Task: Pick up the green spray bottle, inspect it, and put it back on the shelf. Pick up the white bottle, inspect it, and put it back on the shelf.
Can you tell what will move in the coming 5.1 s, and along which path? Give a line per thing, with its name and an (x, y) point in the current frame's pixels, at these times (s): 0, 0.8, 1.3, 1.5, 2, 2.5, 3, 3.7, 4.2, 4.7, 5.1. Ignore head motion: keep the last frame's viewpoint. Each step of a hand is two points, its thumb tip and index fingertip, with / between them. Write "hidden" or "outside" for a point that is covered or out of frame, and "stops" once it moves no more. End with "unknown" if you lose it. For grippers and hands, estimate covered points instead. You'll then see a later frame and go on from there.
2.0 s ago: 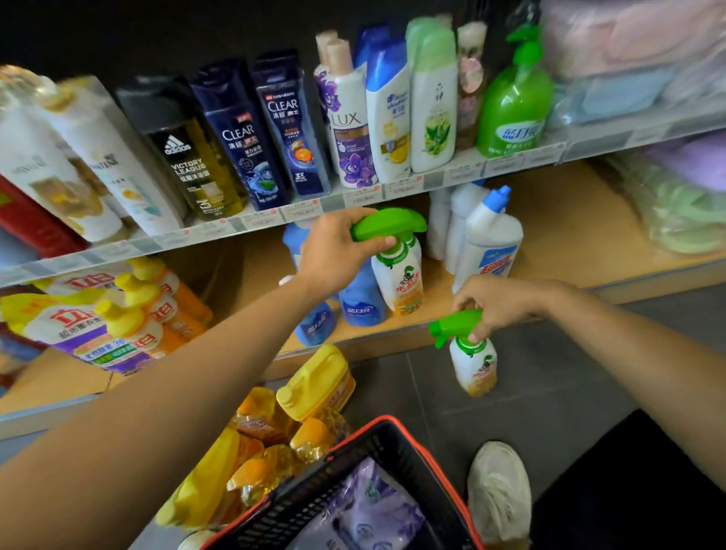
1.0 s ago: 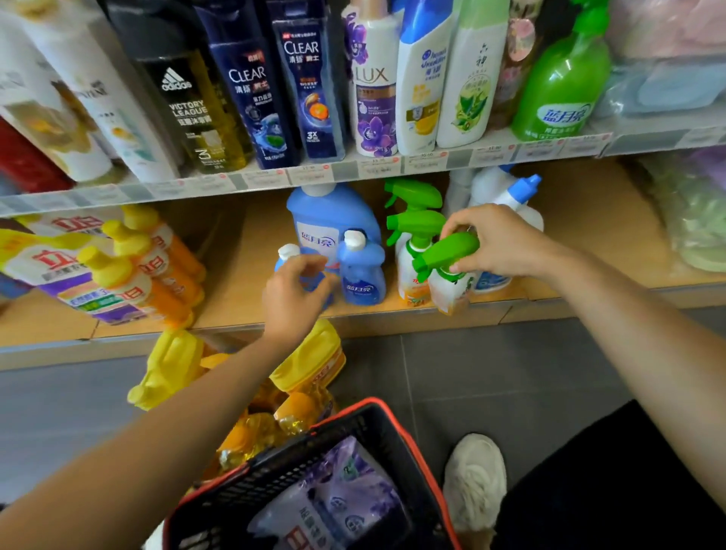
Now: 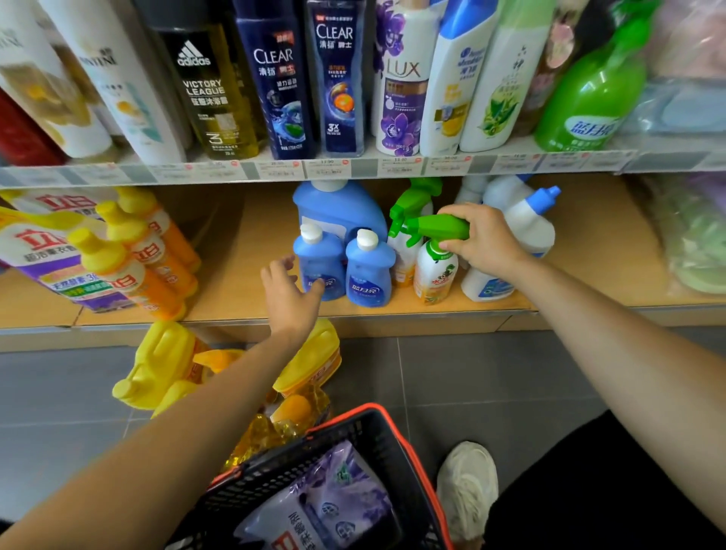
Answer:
white spray bottle with green trigger: (405, 244) (420, 238) (424, 207) stops
white spray bottle with green trigger: (436, 263) (455, 270) (422, 267) (424, 266) (430, 266) (423, 278) stops
white cleaner bottle with blue cap: (516, 244) (516, 244) (516, 244) (516, 244) (516, 248) (514, 286) (351, 402) (290, 432) (311, 372) (322, 346) (321, 317)
left hand: (322, 282)/(295, 260) (413, 214)/(409, 201) (383, 220)/(390, 194) (403, 241)/(414, 215) (420, 237)/(416, 216) (446, 290)/(440, 243) (366, 407)/(349, 338) (308, 423)/(318, 374) (334, 382)/(322, 315) (334, 352)/(326, 309) (305, 304)/(316, 277)
right hand: (441, 245)/(436, 215) (463, 261)/(459, 233) (423, 250)/(424, 220) (447, 239)/(448, 215) (512, 204)/(524, 206) (502, 202)/(543, 230) (387, 262)/(402, 285) (364, 317)/(357, 284) (400, 284)/(393, 255) (374, 310)/(380, 277) (343, 389)/(354, 305)

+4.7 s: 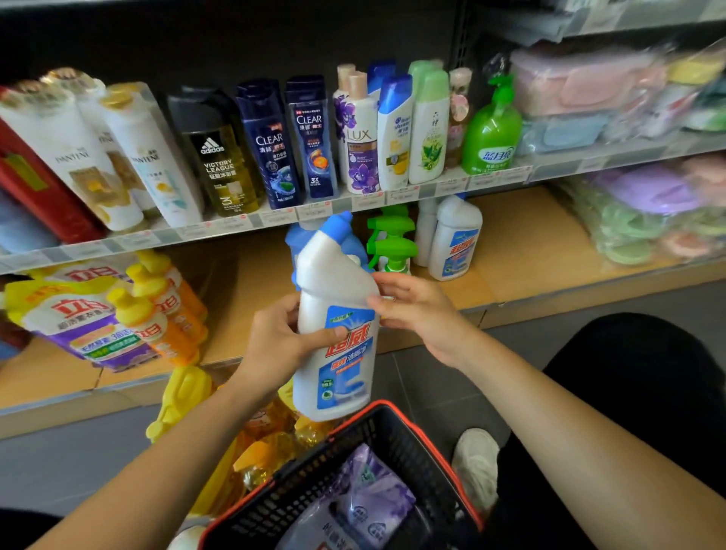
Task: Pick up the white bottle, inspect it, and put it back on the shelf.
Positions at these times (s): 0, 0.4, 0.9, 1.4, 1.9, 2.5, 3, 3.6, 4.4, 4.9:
white cleaner bottle with blue cap: (336, 327) (331, 305) (357, 285) (366, 350) (371, 363) (384, 336) (397, 313) (410, 316) (395, 355) (399, 347)
left hand: (344, 332)/(332, 307) (319, 298)/(322, 283) (351, 354)/(347, 322) (367, 362)/(363, 311) (375, 337)/(384, 320) (332, 328)/(339, 293) (369, 375)/(369, 336) (377, 385)/(363, 375) (410, 316)/(384, 333) (404, 324)/(393, 339)
right hand: (368, 299)/(369, 276) (355, 361)/(353, 301) (375, 316)/(369, 298) (383, 379)/(372, 289) (370, 392)/(374, 352) (382, 356)/(387, 314) (400, 308)/(405, 286) (431, 297)/(435, 295) (440, 281)/(446, 274) (455, 246)/(476, 204)

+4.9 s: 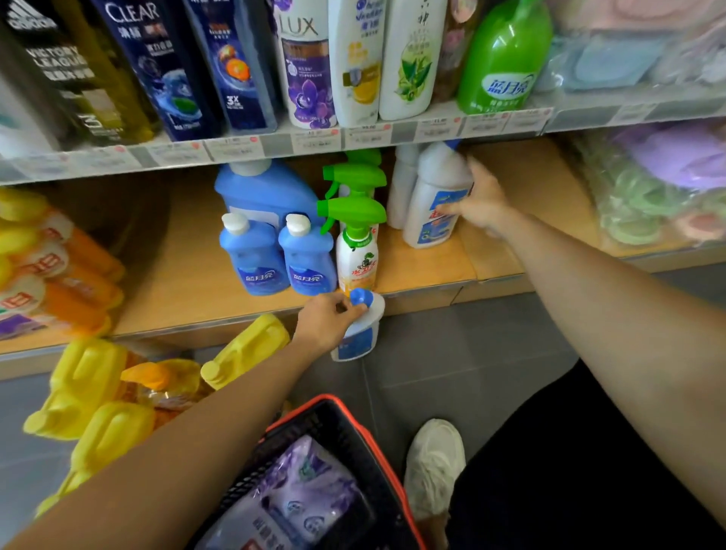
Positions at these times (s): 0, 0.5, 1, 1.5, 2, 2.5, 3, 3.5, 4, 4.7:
white cleaner bottle with blue cap: (438, 195) (433, 226) (383, 330) outside (288, 481) (279, 470) (297, 378) (97, 336) (63, 389) outside
left hand: (363, 304)/(348, 321) (344, 325)/(346, 324) (325, 307)/(323, 226) (221, 423)/(294, 362) (238, 330)/(258, 278) (231, 337)/(269, 283) (309, 390)/(312, 334) (160, 325)/(189, 297) (123, 347)/(183, 326) (66, 322)/(105, 284)
right hand: (436, 211)/(469, 157) (434, 241)/(446, 206) (390, 335)/(377, 267) (328, 447)/(296, 356) (307, 417)/(306, 333) (322, 396)/(315, 319) (352, 295)/(356, 256) (279, 365)/(275, 278) (213, 351)/(218, 272) (178, 429)/(190, 323)

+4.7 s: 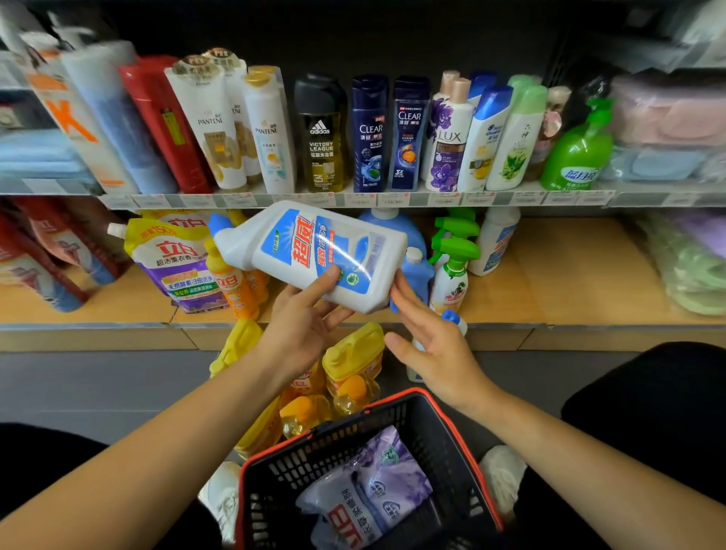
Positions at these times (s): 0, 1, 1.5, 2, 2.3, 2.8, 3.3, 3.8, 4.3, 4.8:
white cleaner bottle with blue cap: (318, 254) (420, 291) (496, 304) (558, 261) (535, 254) (517, 254) (528, 255) (541, 256) (543, 258) (538, 261)
white cleaner bottle with blue cap: (493, 240) (493, 240) (493, 240) (493, 240) (493, 240) (493, 240) (497, 229) (496, 236) (513, 246) (530, 271)
left hand: (336, 270)/(334, 261) (402, 344)/(382, 305) (460, 350)/(446, 313) (456, 333)/(456, 311) (463, 316)/(460, 309) (510, 244)/(516, 215) stops
right hand: (381, 336)/(388, 283) (462, 244)/(469, 195) (512, 257)/(511, 240) (561, 217)/(563, 212) (531, 232)/(534, 221) (519, 243)/(519, 228) (506, 246)/(522, 229) (501, 238)/(507, 224) (518, 252)/(539, 245) (530, 281)/(548, 270)

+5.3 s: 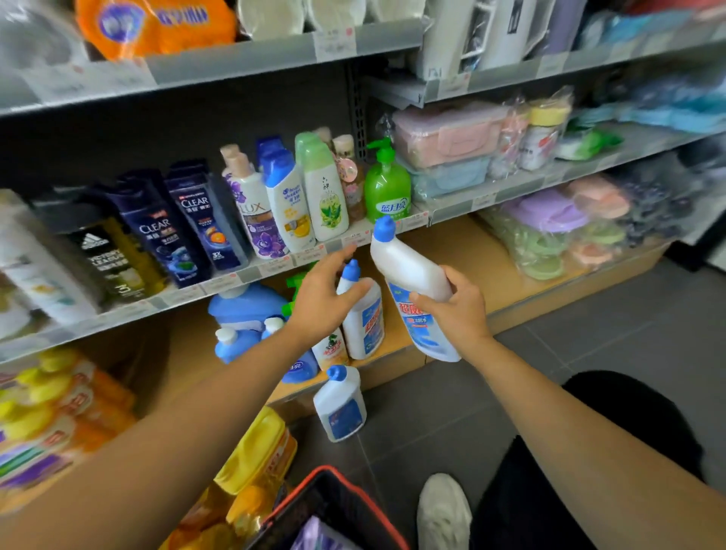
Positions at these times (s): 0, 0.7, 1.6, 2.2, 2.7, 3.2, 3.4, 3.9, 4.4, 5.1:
white cleaner bottle with blue cap: (362, 312) (341, 317) stops
white cleaner bottle with blue cap: (417, 293) (141, 545) (188, 531) (219, 472) (252, 420) (219, 474) (229, 488) (240, 458) (242, 439) (281, 396)
left hand: (366, 278)/(354, 246) (200, 347)/(214, 333) (209, 409)/(211, 374) (260, 455)/(271, 415) (264, 440)/(265, 406) (270, 432)/(239, 407) (291, 438)/(270, 395) (274, 398)/(286, 371) (253, 380)/(251, 343) (291, 422)/(274, 366)
right hand: (410, 297)/(426, 275) (255, 422)/(250, 363) (239, 477)/(248, 411) (279, 403)/(290, 363) (336, 338)/(337, 326) (283, 452)/(277, 380) (287, 469)/(278, 408) (289, 418)/(299, 373) (299, 391)/(310, 352) (332, 339)/(340, 323)

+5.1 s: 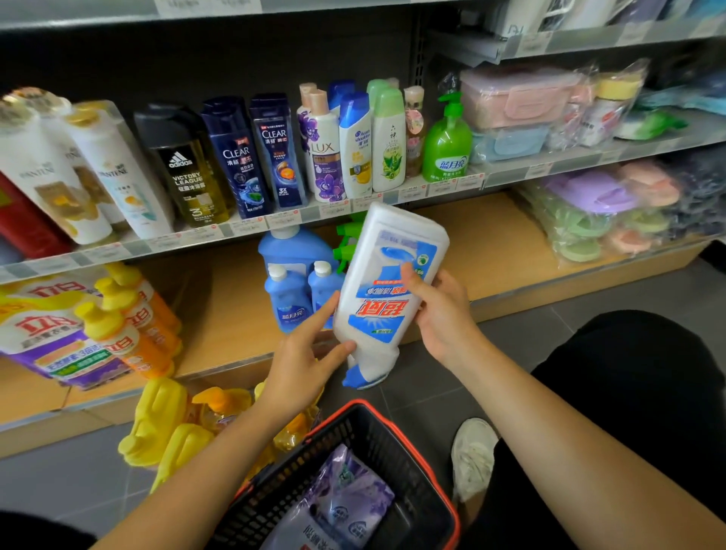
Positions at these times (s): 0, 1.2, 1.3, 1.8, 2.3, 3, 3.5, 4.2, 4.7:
white cleaner bottle with blue cap: (352, 375) (352, 375) (352, 375) (352, 375) (352, 375) (376, 334) (381, 343) stops
white cleaner bottle with blue cap: (399, 261) (399, 261) (399, 261) (399, 261) (399, 261) (399, 261) (399, 261) (411, 256) (421, 243)
white cleaner bottle with blue cap: (386, 289) (386, 336) (379, 347) (376, 361) (444, 290) (432, 253) (440, 260) (450, 258) (447, 256)
left hand: (352, 343)/(339, 292) (356, 328)/(355, 324) (354, 321)/(353, 326) (343, 305)/(356, 311) (365, 328)/(361, 320) (381, 327)/(382, 316) (384, 333)/(390, 321) (410, 253)/(393, 232) (411, 242)/(405, 213)
right hand: (400, 270)/(401, 262) (416, 325)/(410, 360) (411, 344)/(416, 375) (370, 366)/(375, 322) (435, 274)/(456, 254) (431, 233)/(442, 236) (434, 220)/(451, 215) (451, 228)/(451, 224) (450, 242)/(450, 222)

